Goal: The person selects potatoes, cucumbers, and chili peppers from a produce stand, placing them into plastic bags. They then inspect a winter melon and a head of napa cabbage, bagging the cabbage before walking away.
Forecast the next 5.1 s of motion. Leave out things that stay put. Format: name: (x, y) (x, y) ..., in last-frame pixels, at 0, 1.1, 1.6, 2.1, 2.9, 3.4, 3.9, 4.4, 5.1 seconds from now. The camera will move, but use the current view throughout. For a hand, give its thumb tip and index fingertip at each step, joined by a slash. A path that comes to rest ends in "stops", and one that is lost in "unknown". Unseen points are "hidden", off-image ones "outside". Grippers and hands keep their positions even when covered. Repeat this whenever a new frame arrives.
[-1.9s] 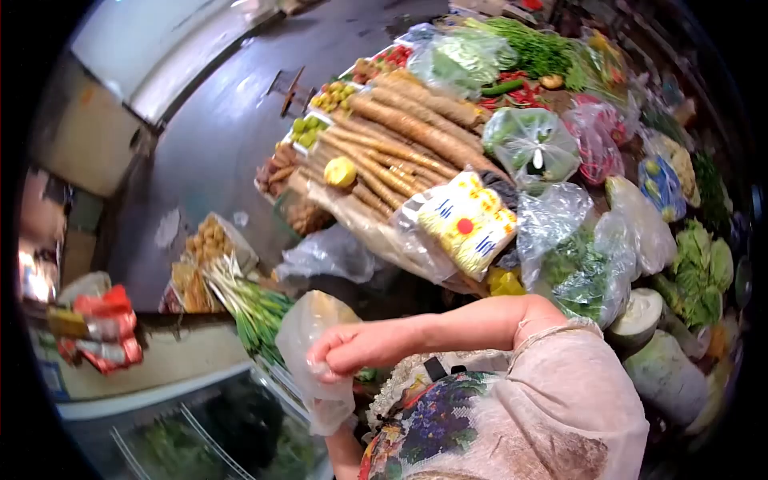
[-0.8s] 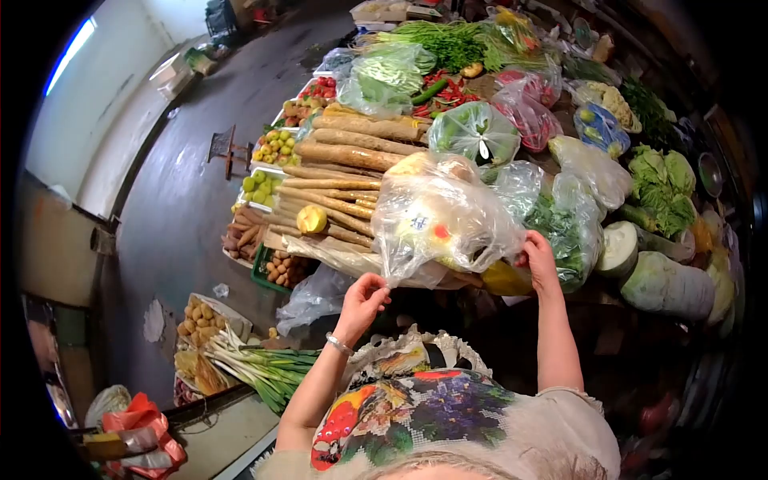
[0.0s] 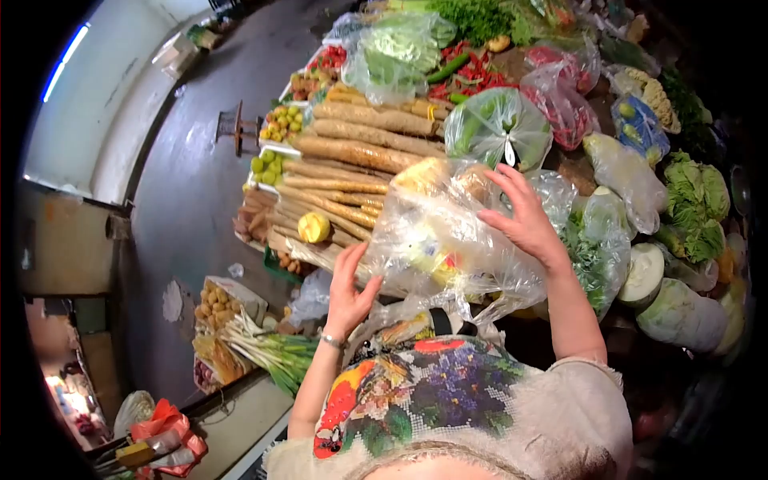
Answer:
clear empty plastic bag: (454, 246) (462, 224) (467, 188) (459, 189) (466, 155) (479, 181) (488, 210) (561, 203) (477, 200)
smooth yellow potato: (420, 176) (420, 176) (420, 176) (425, 177) (433, 178) (429, 176) (433, 167) (560, 169) (557, 161)
blemished orange-brown potato: (473, 182) (473, 182) hidden hidden (462, 198) (522, 173) (512, 207) (539, 181) (570, 150)
left hand: (377, 281)/(366, 250) (429, 239)/(427, 192) (394, 156)/(395, 140) (409, 207)/(415, 191) (426, 191)/(433, 153) (441, 191)/(432, 140) (433, 120)/(461, 139) (541, 211)/(541, 155) (383, 187)/(391, 179)
right hand: (486, 214)/(493, 178) (484, 193)/(477, 176) (485, 108)/(482, 107) (456, 240)/(435, 226) (483, 193)/(458, 166) (540, 163)/(506, 128) (557, 182)/(517, 174) (592, 186)/(563, 168) (534, 163)/(513, 156)

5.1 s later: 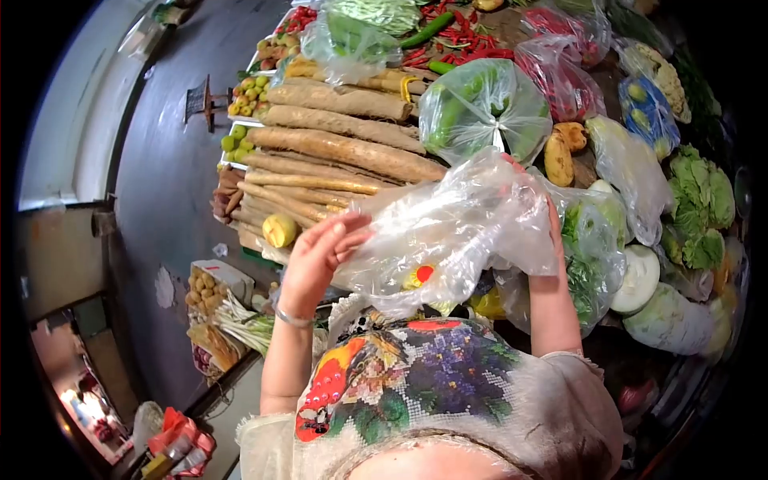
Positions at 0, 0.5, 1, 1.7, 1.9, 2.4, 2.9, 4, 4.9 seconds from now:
clear empty plastic bag: (450, 230) (384, 236) (377, 216) (349, 219) (366, 227) (401, 207) (376, 204) (375, 213) (377, 218)
knotted bag of green gourds: (484, 110) (484, 110) (484, 110) (484, 110) (484, 110) (481, 107) (480, 122) (453, 95) (453, 95)
straight green cucumber: (440, 67) (440, 67) (440, 67) (440, 67) (440, 67) (440, 67) (440, 67) (440, 67) (452, 26)
left hand: (332, 222)/(345, 202) (303, 264)/(291, 240) (281, 240)/(295, 246) (243, 241)/(240, 224) (278, 263)/(257, 226) (380, 205)/(370, 168) (383, 199)/(368, 171) (376, 199)/(370, 174) (373, 202)/(372, 183)
right hand: (528, 180)/(502, 163) (467, 173)/(450, 169) (466, 181)/(481, 125) (440, 183)/(429, 162) (436, 200)/(419, 172) (489, 133)/(500, 124) (516, 118)/(520, 111) (485, 45)/(477, 44) (445, 24)/(453, 17)

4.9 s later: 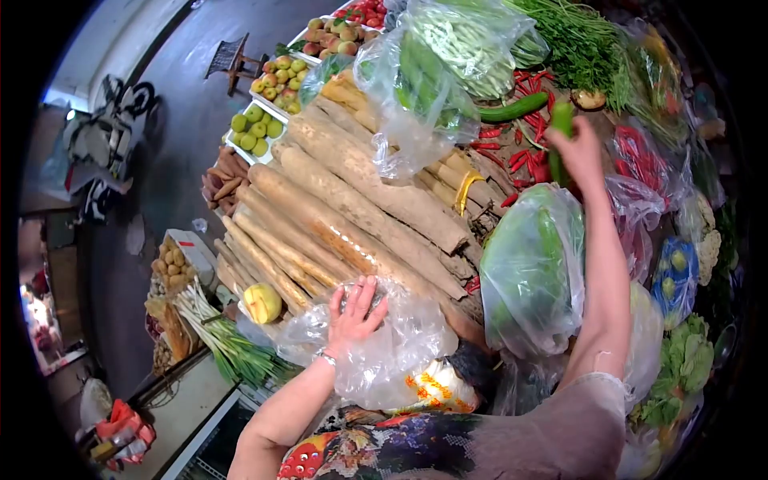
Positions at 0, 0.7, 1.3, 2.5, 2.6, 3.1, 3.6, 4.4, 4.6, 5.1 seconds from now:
straight green cucumber: (559, 142) (524, 133) (516, 138) (433, 131) (433, 133) (559, 133) outside (432, 56) (447, 59) (444, 63)
curved green cucumber: (514, 110) (514, 110) (498, 105) (409, 148) (408, 149) (538, 73) outside (408, 37) (424, 53) (428, 50)
right hand: (552, 133)/(562, 123) (517, 92)/(525, 90) (512, 95)/(536, 94) (441, 155)/(417, 131) (444, 154)/(422, 130) (536, 101)/(542, 81) outside (431, 70)/(430, 37) (439, 76)/(441, 36) (453, 76)/(442, 41)

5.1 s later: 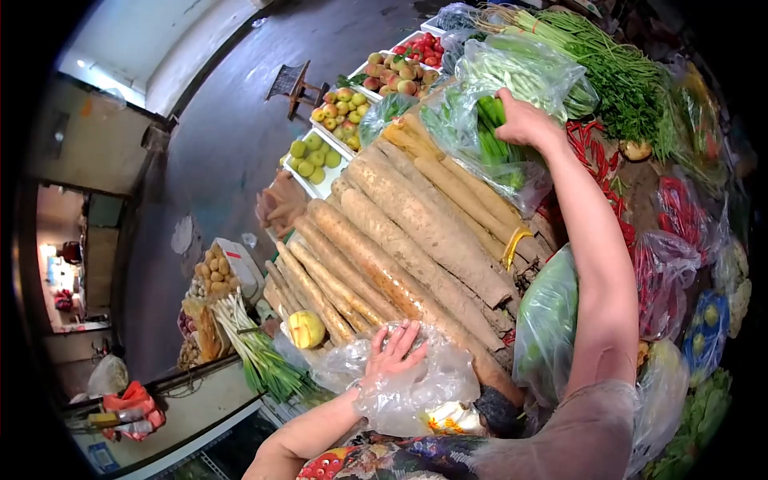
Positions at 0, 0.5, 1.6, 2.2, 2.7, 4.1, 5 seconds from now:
clear empty plastic bag: (406, 378) (409, 380) (406, 375) (405, 375) (405, 377) (405, 376) (383, 391)
curved green cucumber: (487, 114) (482, 125) (479, 134) (487, 122) stops
loose red chili peppers: (596, 162) (596, 162) (596, 162) (596, 162) (596, 162) (590, 182) (576, 186)
left hand: (415, 364)/(417, 354) (417, 368)/(425, 343) (419, 366)/(425, 343) (418, 366)/(427, 342) (419, 365)/(427, 342) (417, 362)/(419, 346) (396, 359)/(389, 337)
right hand: (508, 132)/(499, 94) (506, 149)/(495, 116) (515, 166)/(523, 167) (503, 163)/(504, 144) (451, 128)/(450, 125) (589, 188)/(596, 171) (561, 162)/(573, 143)

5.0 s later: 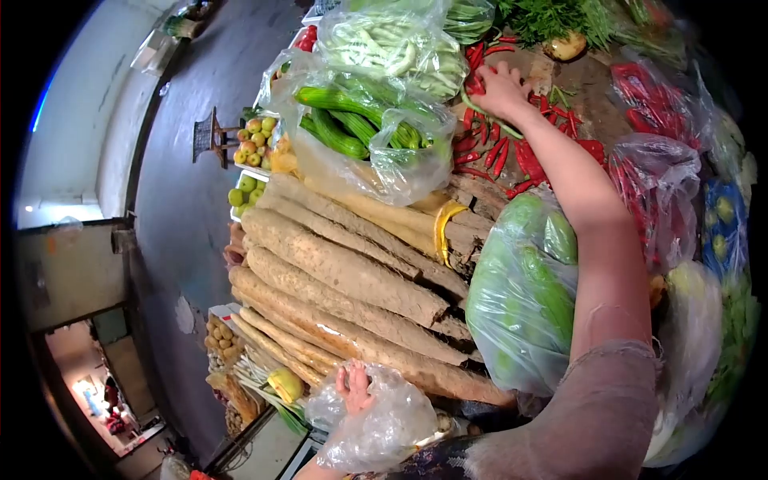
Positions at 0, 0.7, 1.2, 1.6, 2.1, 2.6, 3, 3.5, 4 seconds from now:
clear empty plastic bag: (374, 420) (369, 407) (368, 414) (370, 412) (371, 408) (371, 414) (371, 415) (370, 413) (369, 402)
knotted bag of green gourds: (524, 294) (524, 294) (524, 294) (524, 294) (524, 294) (524, 294) (524, 294) (524, 294) (557, 335)
loose red chili peppers: (504, 120) (556, 164) (578, 165) (559, 148) (556, 149) (511, 148) (512, 149) (563, 148) (583, 160)
long green bean: (486, 113) (525, 140) (504, 134) (504, 134) (504, 142) (459, 178) stops
left hand: (378, 384)/(359, 367) (401, 403)/(394, 372) (401, 406)/(396, 377) (404, 408)/(390, 376) (388, 386)/(372, 365) (378, 382)/(360, 364) (374, 381)/(354, 365) (401, 406)/(393, 374) (398, 391)/(392, 368)
right hand: (474, 100)/(482, 71) (589, 169)/(589, 156) (606, 195)/(601, 159) (582, 146)/(587, 116) (556, 174)/(557, 164) (485, 84)/(487, 55) (483, 90)/(480, 85) (540, 183)/(524, 157) (588, 363)/(604, 329)

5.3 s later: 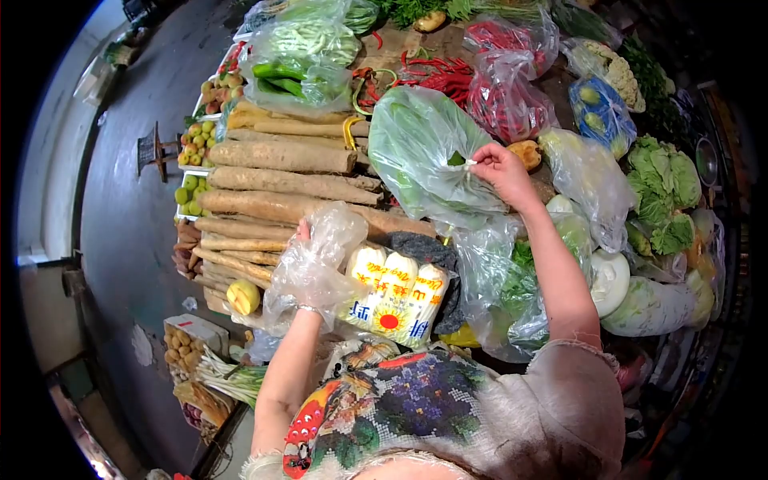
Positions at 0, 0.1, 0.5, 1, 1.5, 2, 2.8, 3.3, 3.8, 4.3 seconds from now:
knotted bag of green gourds: (434, 154) (433, 154) (439, 153) (434, 156) (434, 156) (433, 154) (412, 37) (404, 48) stops
right hand: (471, 170)/(473, 161) (474, 164)/(473, 161) (520, 144)/(519, 144) (481, 173)/(478, 167) (498, 175)/(498, 136) (480, 133)/(474, 132) outside (421, 48)/(417, 50) (433, 68)/(439, 58) (416, 173)/(400, 134)

